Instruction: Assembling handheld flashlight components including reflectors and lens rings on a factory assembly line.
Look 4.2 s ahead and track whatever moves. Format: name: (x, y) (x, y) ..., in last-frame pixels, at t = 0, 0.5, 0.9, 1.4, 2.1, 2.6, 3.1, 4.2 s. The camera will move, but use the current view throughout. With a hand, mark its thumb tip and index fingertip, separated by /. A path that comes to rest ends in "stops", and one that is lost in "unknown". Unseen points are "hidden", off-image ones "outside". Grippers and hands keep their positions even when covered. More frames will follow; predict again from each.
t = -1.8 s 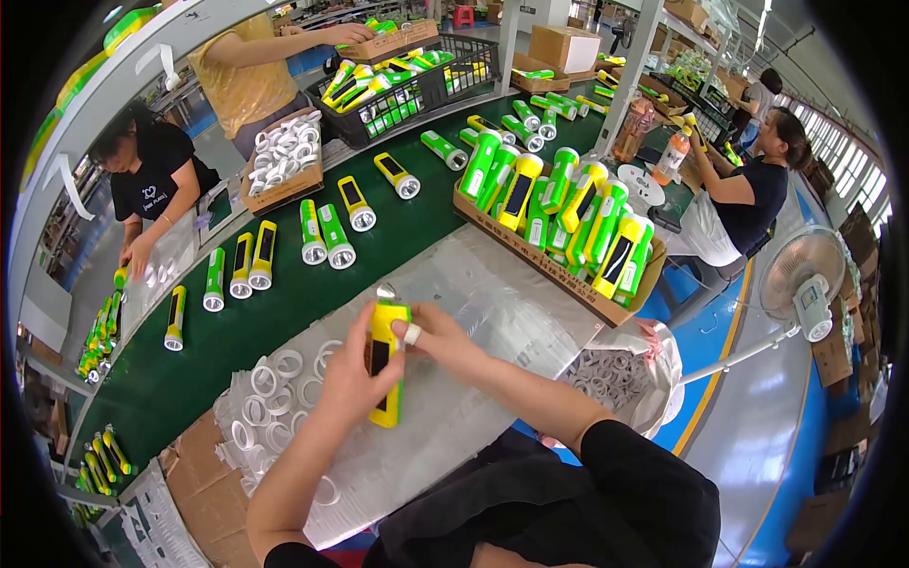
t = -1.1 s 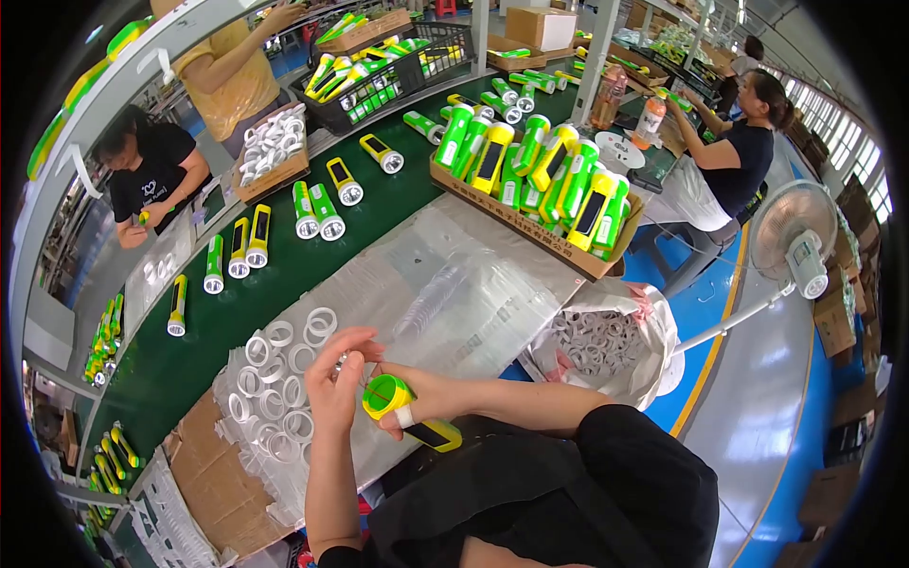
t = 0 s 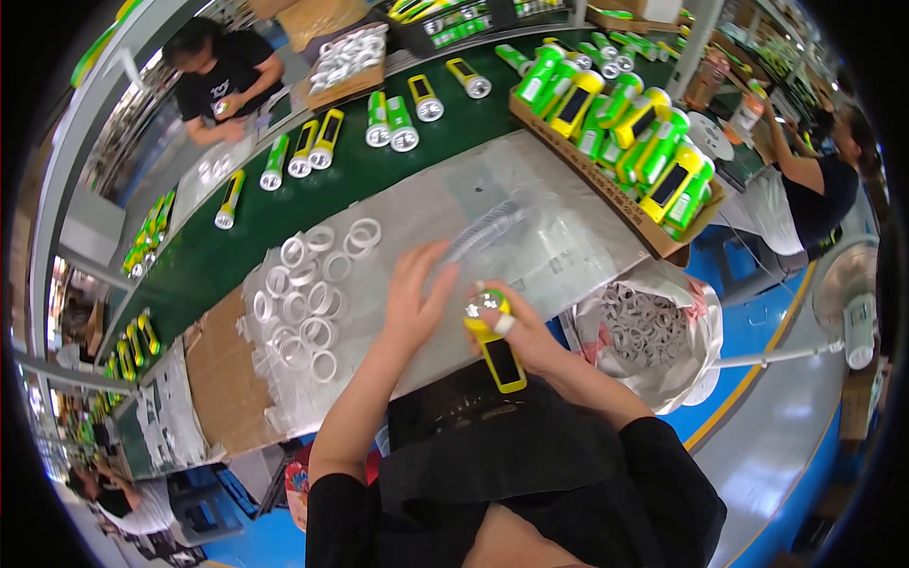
yellow and green flashlight: (496, 342) (499, 335) (467, 340) (445, 319) (396, 281) (409, 286) (421, 292) (431, 288)
white plastic lens ring: (365, 233) (365, 233) (365, 233) (365, 233) (338, 252) (371, 256) (413, 257) (436, 238)
left hand: (459, 279)/(452, 246) (447, 275)/(438, 240) (429, 319)/(445, 285) (395, 268)/(399, 237) (357, 278)/(348, 259) (378, 289)/(367, 259) (433, 287)/(404, 257) (448, 267)/(418, 245)
right hand: (480, 308)/(469, 290) (486, 298)/(470, 285) (437, 317)/(428, 299) (426, 288)/(411, 270) (363, 276)/(356, 248) (385, 280)/(381, 207) (438, 269)/(406, 243) (429, 263)/(446, 213)

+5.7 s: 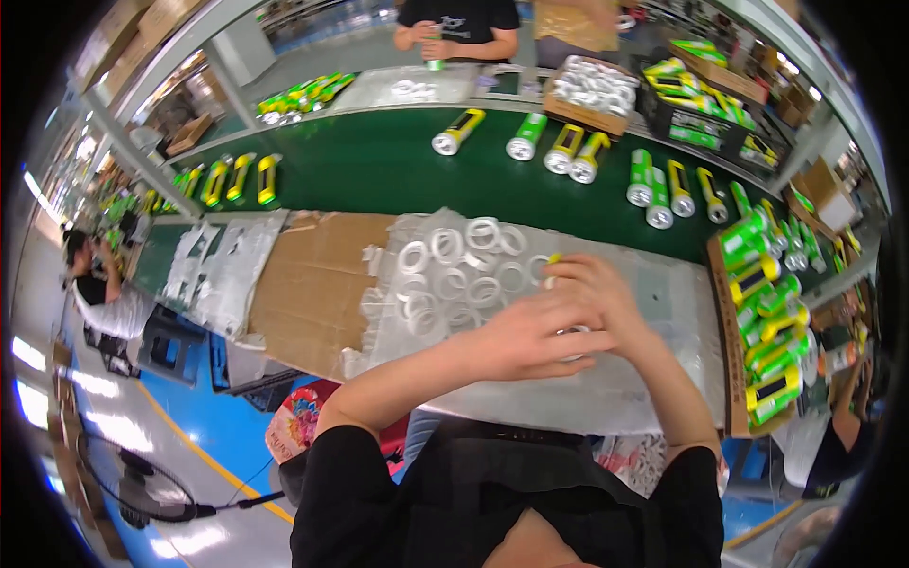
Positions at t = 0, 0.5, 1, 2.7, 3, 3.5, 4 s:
yellow and green flashlight: (565, 301) (629, 189) (647, 194) stops
yellow and green flashlight: (267, 179) (267, 179) (276, 177) (585, 434) (629, 422) (652, 432) (615, 424)
white plastic lens ring: (572, 341) (625, 201) (643, 211) stops
left hand: (583, 362)/(612, 341) (317, 194)/(296, 180) (280, 189)/(279, 191) (592, 412)/(618, 374) (609, 339)/(614, 303) (603, 355)/(613, 322) (580, 379)/(606, 363)
right hand: (563, 317)/(553, 285) (642, 194)/(625, 169) (643, 185)/(632, 160) (585, 370)/(573, 346) (611, 387)/(599, 363) (638, 397)/(624, 372) (581, 380)/(574, 363)

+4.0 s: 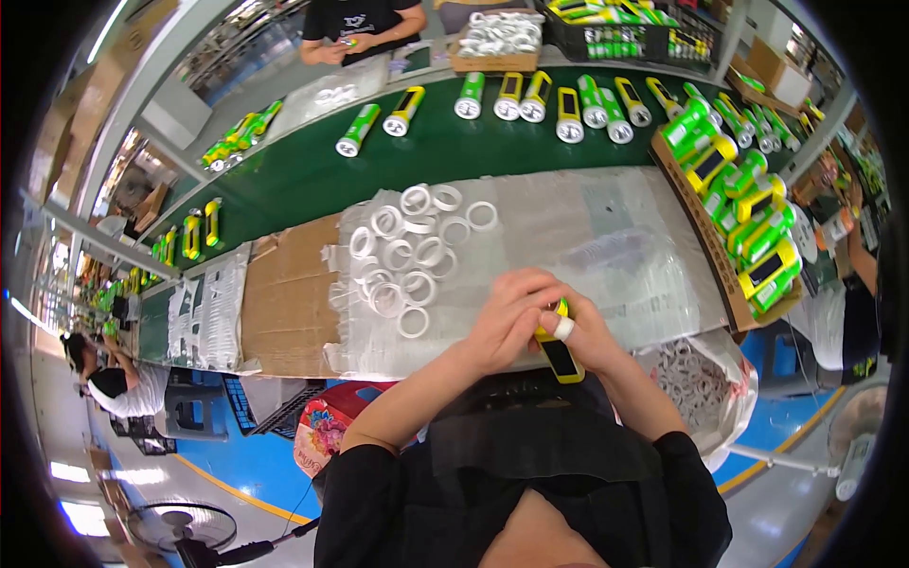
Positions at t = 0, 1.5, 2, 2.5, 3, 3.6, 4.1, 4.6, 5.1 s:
yellow and green flashlight: (558, 344) (518, 283) (531, 290) (535, 285) (539, 288) (539, 279) (533, 318) (459, 213) (465, 133)
yellow and green flashlight: hidden (333, 134) (333, 134) (333, 134) (333, 134) (333, 134) (333, 134) (333, 134) (358, 118)
white plastic lens ring: (481, 216) (505, 236) (541, 244) (551, 244) (556, 237) (553, 226) (524, 270) (478, 251) (457, 150)
left hand: (536, 312)/(560, 289) (506, 272)/(503, 243) (532, 280)/(529, 248) (556, 281)/(541, 246) (562, 275)/(546, 245) (555, 262)/(537, 236) (548, 301)/(534, 267) (466, 254)/(464, 214) (375, 128)/(353, 138)
right hand: (540, 313)/(531, 299) (511, 251)/(503, 225) (552, 267)/(548, 224) (566, 268)/(546, 236) (543, 261)/(579, 224) (533, 251)/(579, 220) (519, 338)/(510, 311) (462, 214)/(432, 197) (487, 123)/(454, 117)

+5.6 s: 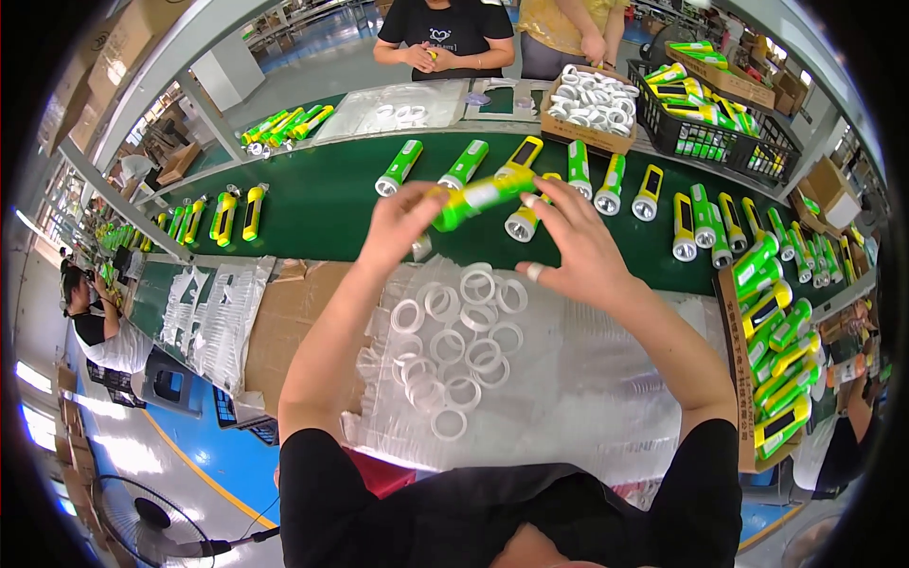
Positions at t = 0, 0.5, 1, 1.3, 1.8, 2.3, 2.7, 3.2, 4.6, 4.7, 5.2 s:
yellow and green flashlight: (483, 196) (607, 424) (594, 498) (609, 506) (640, 487) (602, 496) (584, 463) (578, 429) (596, 445) (599, 460) (590, 442)
white plastic lens ring: hidden hidden (511, 298) (511, 298) (511, 298) (511, 298) (511, 298) (540, 360) (621, 368) (621, 387) (616, 365)
left hand: (442, 194)/(443, 190) (559, 367)/(561, 366) (580, 411)/(588, 406) (610, 460)/(629, 452) (612, 392)/(620, 358) (589, 446)/(613, 424) (557, 405)/(565, 369) (540, 399)/(539, 374) (620, 416)/(621, 387) (621, 418)/(620, 389) (612, 412)/(609, 382)
right hand: (531, 258)/(530, 197) (569, 413)/(595, 352) (567, 467)/(563, 431) (592, 446)/(582, 422) (644, 442)/(631, 416) (592, 445)/(582, 420) (586, 420)/(577, 390) (562, 389)/(564, 358) (612, 395)/(648, 359) (616, 432)/(634, 378) (601, 398)/(639, 355)

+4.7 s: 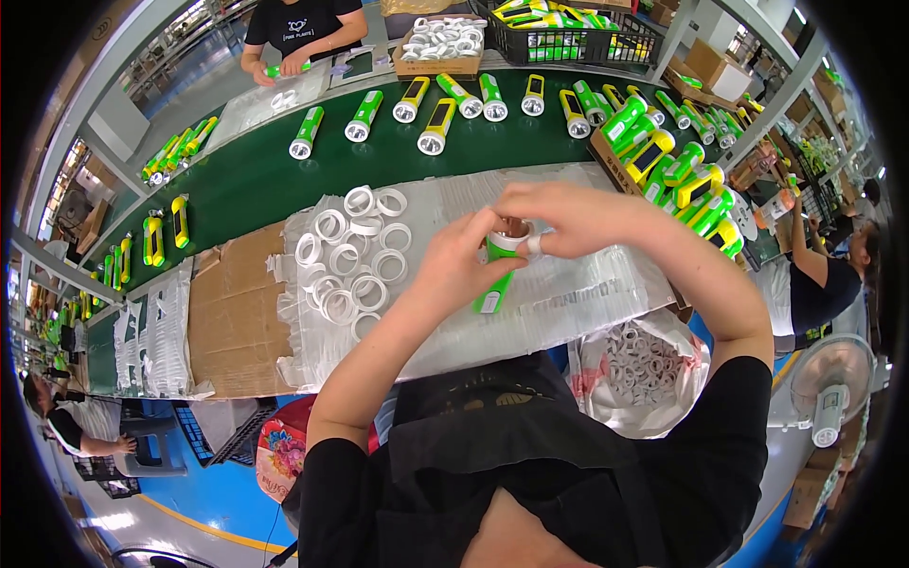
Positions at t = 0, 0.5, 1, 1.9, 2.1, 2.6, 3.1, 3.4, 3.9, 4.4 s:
yellow and green flashlight: (497, 275) (497, 270) (532, 369) (470, 313) (484, 347) (467, 319) (464, 277) (471, 267) (482, 275) (494, 289)
white plastic lens ring: (510, 231) (504, 224) (483, 346) (392, 249) (404, 291) (409, 258) (445, 247) (459, 243) (465, 237) (456, 227)
left hand: (524, 262)/(507, 230) (514, 260)/(496, 230) (473, 342)/(490, 289) (391, 259)/(419, 239) (390, 294)/(434, 273) (429, 280)/(453, 262) (470, 255)/(454, 197) (484, 264)/(456, 190) (462, 266)/(430, 187) (451, 251)/(435, 196)
right hand: (514, 260)/(516, 215) (496, 248)/(521, 207) (500, 408)/(490, 395) (444, 320)/(424, 340) (474, 352)/(448, 374) (463, 321)/(437, 332) (436, 305)/(436, 277) (441, 293)/(438, 263) (447, 288)/(434, 263) (458, 283)/(437, 270)

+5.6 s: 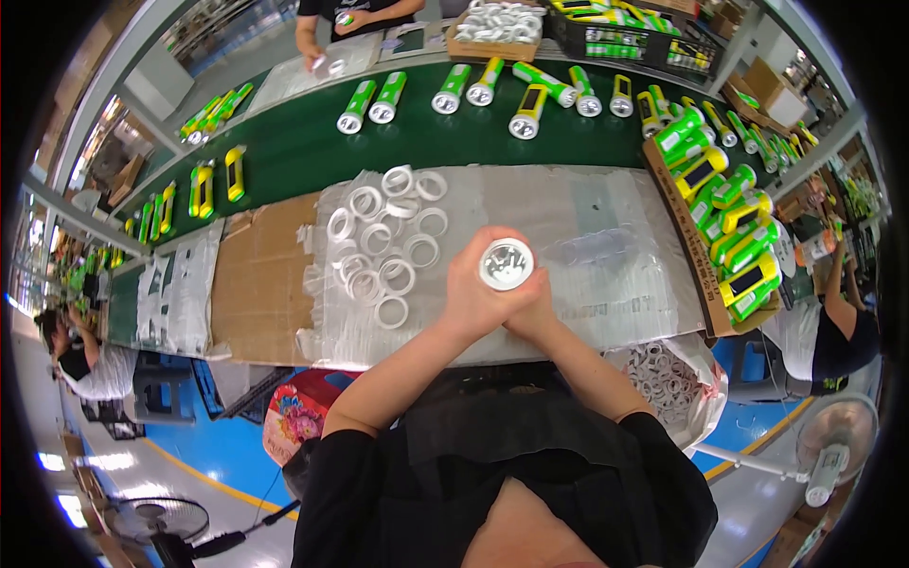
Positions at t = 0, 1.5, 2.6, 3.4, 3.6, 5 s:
yellow and green flashlight: (507, 277) (601, 107) stops
yellow and green flashlight: (234, 173) (234, 173) (521, 209) (578, 359) (568, 359) (501, 354)
yellow and green flashlight: (205, 190) (205, 190) (474, 178) (489, 198) stops
white plastic lens ring: (506, 264) hidden (628, 112) stops
left hand: (531, 275)/(518, 247) (256, 195)/(226, 211) (465, 238)/(460, 208) (588, 270)/(597, 230) (561, 276)/(575, 234) (530, 357)/(542, 277)
right hand: (480, 295)/(481, 266) (454, 113)/(425, 100) (557, 176)/(552, 162) (623, 336)/(611, 317) (606, 338)/(597, 313) (525, 330)/(518, 304)

